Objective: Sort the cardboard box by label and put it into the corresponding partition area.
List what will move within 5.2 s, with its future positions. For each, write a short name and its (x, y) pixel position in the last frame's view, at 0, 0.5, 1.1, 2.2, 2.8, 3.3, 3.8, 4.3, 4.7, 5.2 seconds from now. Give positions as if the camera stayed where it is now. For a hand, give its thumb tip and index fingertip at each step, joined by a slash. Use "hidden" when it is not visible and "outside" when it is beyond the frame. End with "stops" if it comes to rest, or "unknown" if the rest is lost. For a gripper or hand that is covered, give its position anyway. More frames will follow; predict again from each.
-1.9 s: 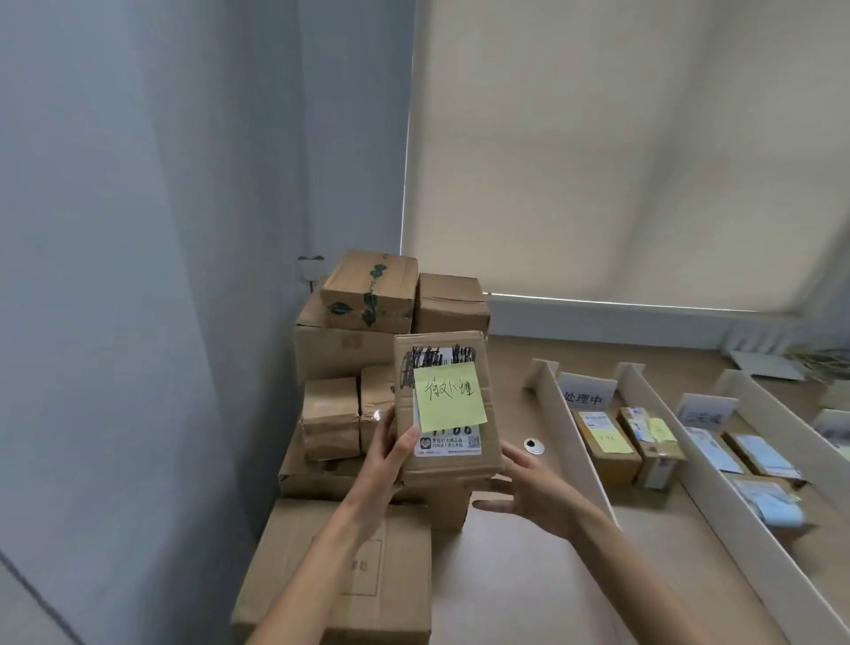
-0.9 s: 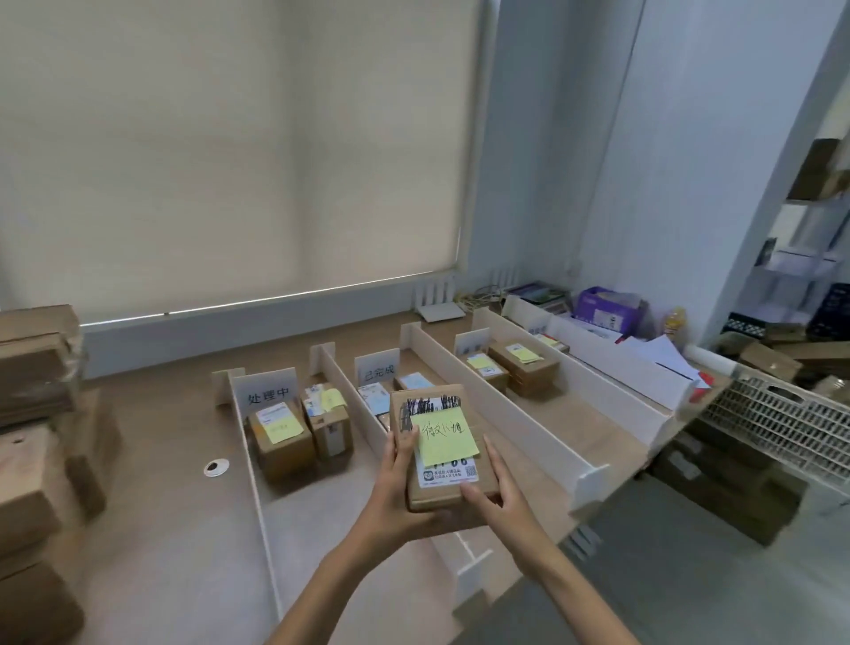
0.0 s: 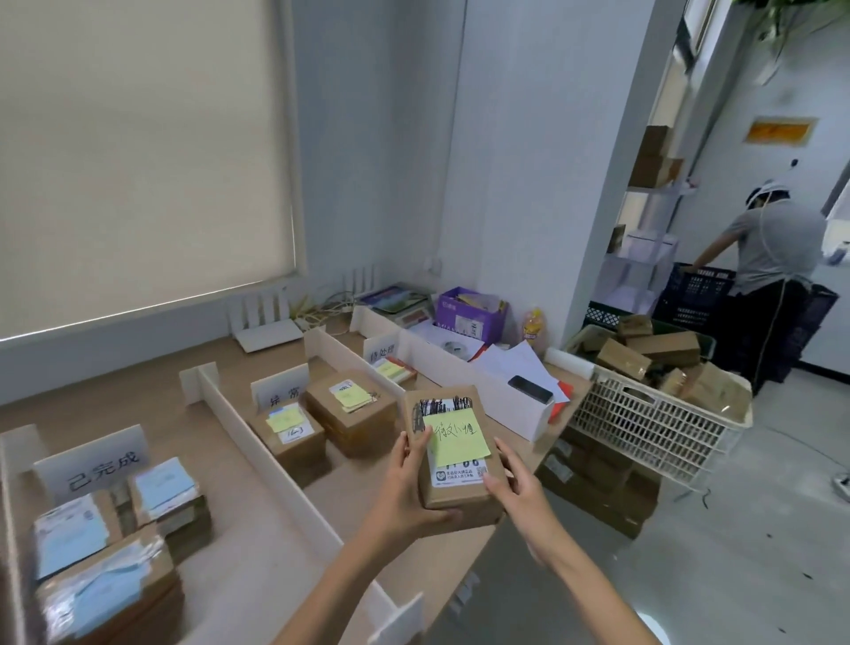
small cardboard box with yellow note and scribbled label: (454, 455) (519, 390) (487, 403) (427, 375) (424, 360) stops
left hand: (463, 509)/(431, 422) (547, 409)/(513, 360) (497, 394)/(495, 390) (450, 381)/(441, 366) (435, 359)/(428, 355) (435, 507)/(415, 497) outside unknown
right hand: (480, 472)/(491, 434) (551, 392)/(551, 368) (517, 389)/(501, 382) (467, 382)/(458, 372) (450, 365)/(438, 363) (450, 446)/(449, 448) (419, 592)/(420, 617) outside unknown

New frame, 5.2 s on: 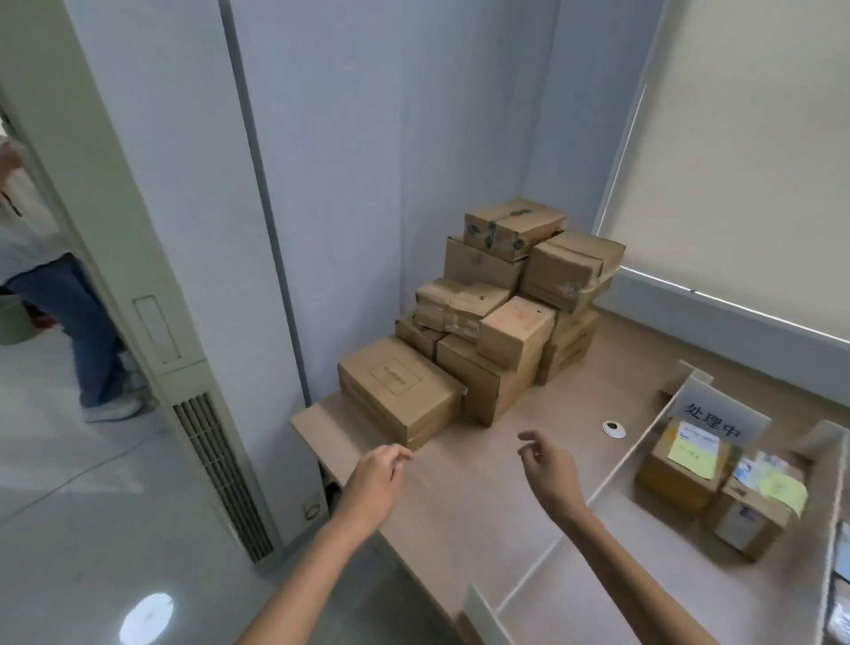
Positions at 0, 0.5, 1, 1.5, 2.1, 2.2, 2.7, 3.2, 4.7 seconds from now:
cardboard box with red print and blue note: (515, 331) (514, 329) (518, 326) (465, 297) (475, 310) (472, 315) (487, 378) (708, 578) outside
left hand: (396, 459)/(414, 455) (414, 358)/(425, 359) (414, 335)/(425, 335) (434, 277)/(452, 297) (442, 294)/(452, 284) (433, 299)/(451, 293) (474, 368)/(485, 365) (676, 546)/(684, 507) outside
right hand: (526, 453)/(514, 444) (522, 319)/(528, 337) (521, 329)/(522, 340) (485, 312)/(481, 319) (487, 327)/(487, 329) (488, 341)/(483, 335) (489, 389)/(518, 394) outside outside

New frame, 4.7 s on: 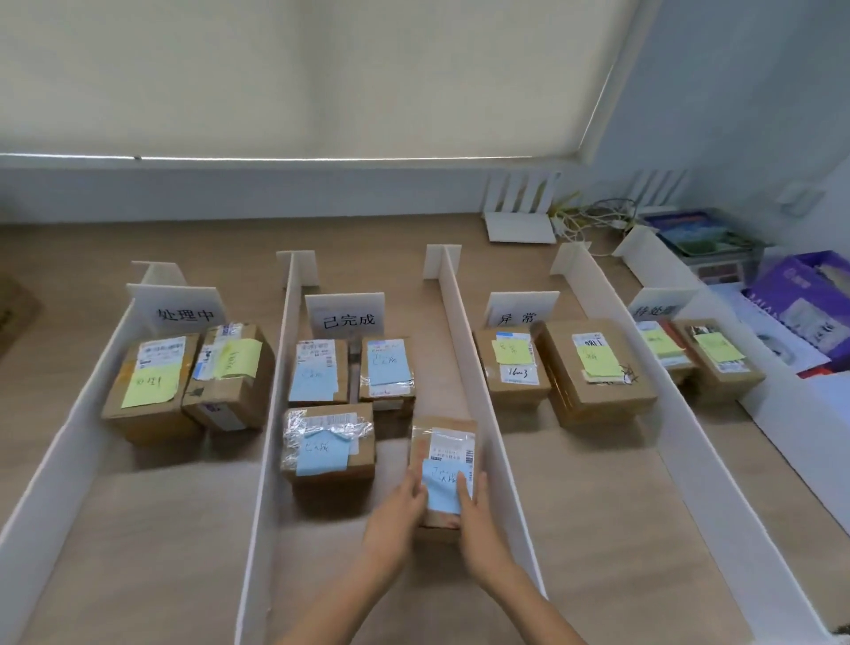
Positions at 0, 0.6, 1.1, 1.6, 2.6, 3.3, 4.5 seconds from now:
cardboard box with red print and blue note: (444, 472) (451, 411) (450, 381) (450, 388) stops
left hand: (437, 515)/(442, 484) (431, 445)/(438, 420) (434, 419)/(432, 383) outside/(93, 609) unknown
right hand: (434, 492)/(455, 456) (469, 509)/(460, 452) (474, 429)/(460, 389) (298, 593)/(272, 583) outside outside outside

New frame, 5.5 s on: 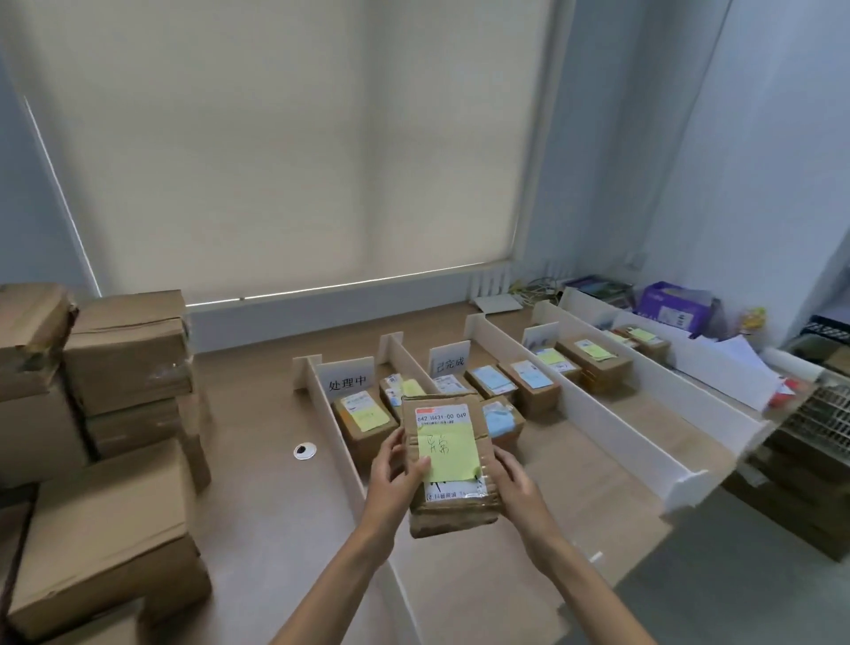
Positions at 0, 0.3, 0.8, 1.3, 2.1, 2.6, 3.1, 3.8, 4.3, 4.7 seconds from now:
small taped cardboard box with yellow note: (449, 461) (623, 453) (734, 425) (696, 380) (617, 407) (595, 395) stops
left hand: (430, 456)/(407, 427) (632, 454)/(585, 404) (732, 466)/(732, 406) (713, 406)/(698, 361) (629, 410)/(620, 409) (615, 399)/(602, 394) (609, 437)/(609, 429) outside outside outside
right hand: (482, 458)/(474, 446) (658, 478)/(651, 449) (761, 446)/(776, 407) (734, 403)/(719, 371) (647, 407)/(630, 402) (624, 399)/(607, 389) (624, 414)/(615, 417) (533, 570)/(534, 589) (268, 565)/(257, 587) (31, 521)/(21, 534)

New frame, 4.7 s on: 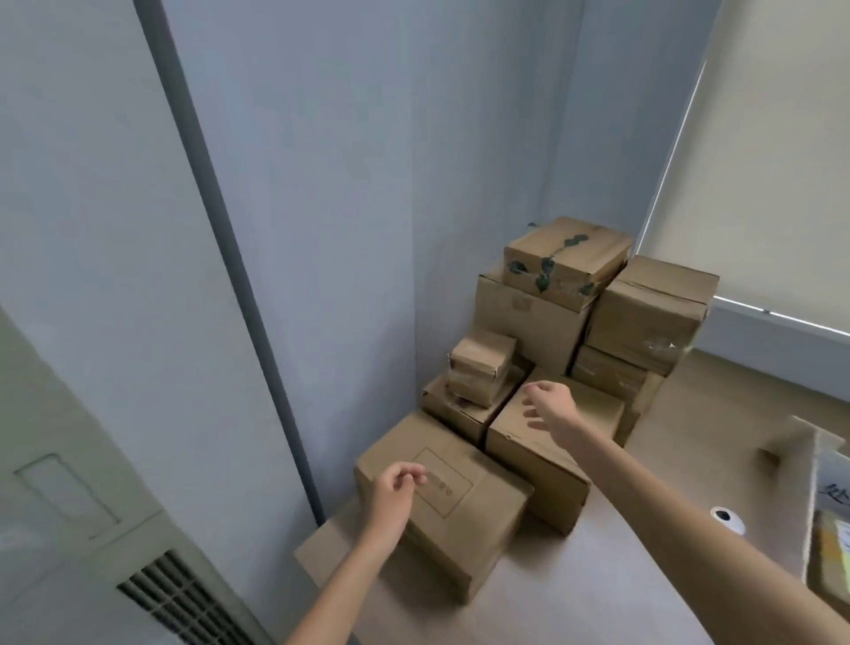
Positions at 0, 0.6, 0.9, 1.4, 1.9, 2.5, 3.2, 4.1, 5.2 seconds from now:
small cardboard box with blue note marked 1100: (481, 366) (481, 365) (481, 361) (527, 440) (645, 508) (665, 608) outside outside outside
left hand: (409, 477)/(427, 475) (416, 418)/(428, 416) (418, 395)/(428, 393) (508, 459)/(516, 435) (649, 581)/(592, 471) outside/(585, 541) unknown
right hand: (530, 388)/(520, 391) (486, 358)/(500, 370) (500, 367)/(493, 372) (577, 471)/(551, 463) (695, 606)/(704, 565) outside unknown

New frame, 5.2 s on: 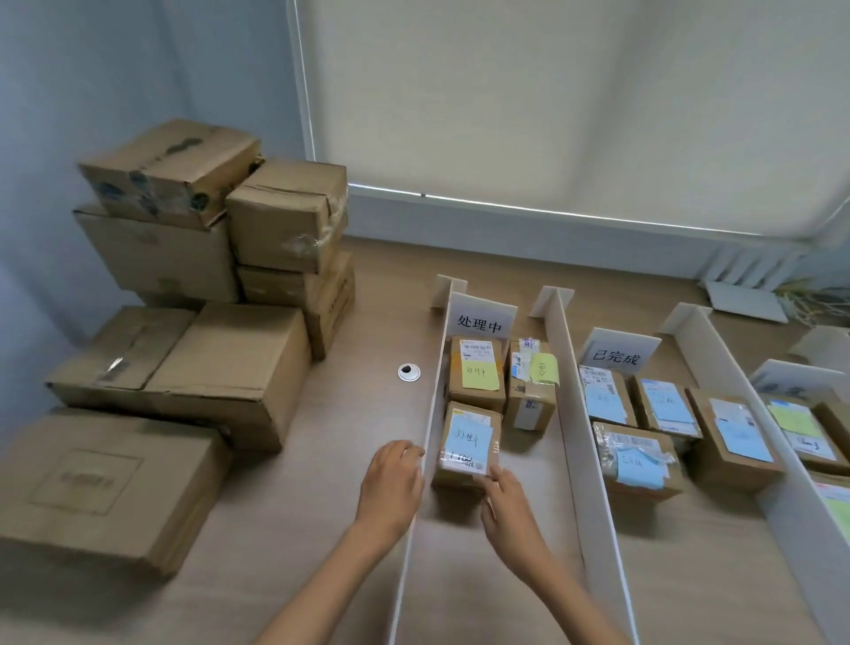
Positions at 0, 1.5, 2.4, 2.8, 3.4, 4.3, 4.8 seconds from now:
large flat cardboard box with rectangular stamp: (100, 489) (117, 491) (61, 578) (41, 530) (28, 568) outside outside
left hand: (416, 460)/(423, 444) (4, 567)/(6, 548) outside outside outside outside/(16, 594) outside
right hand: (482, 496)/(470, 468) (135, 469)/(159, 435) (72, 628)/(101, 576) (22, 621)/(119, 516) outside outside outside

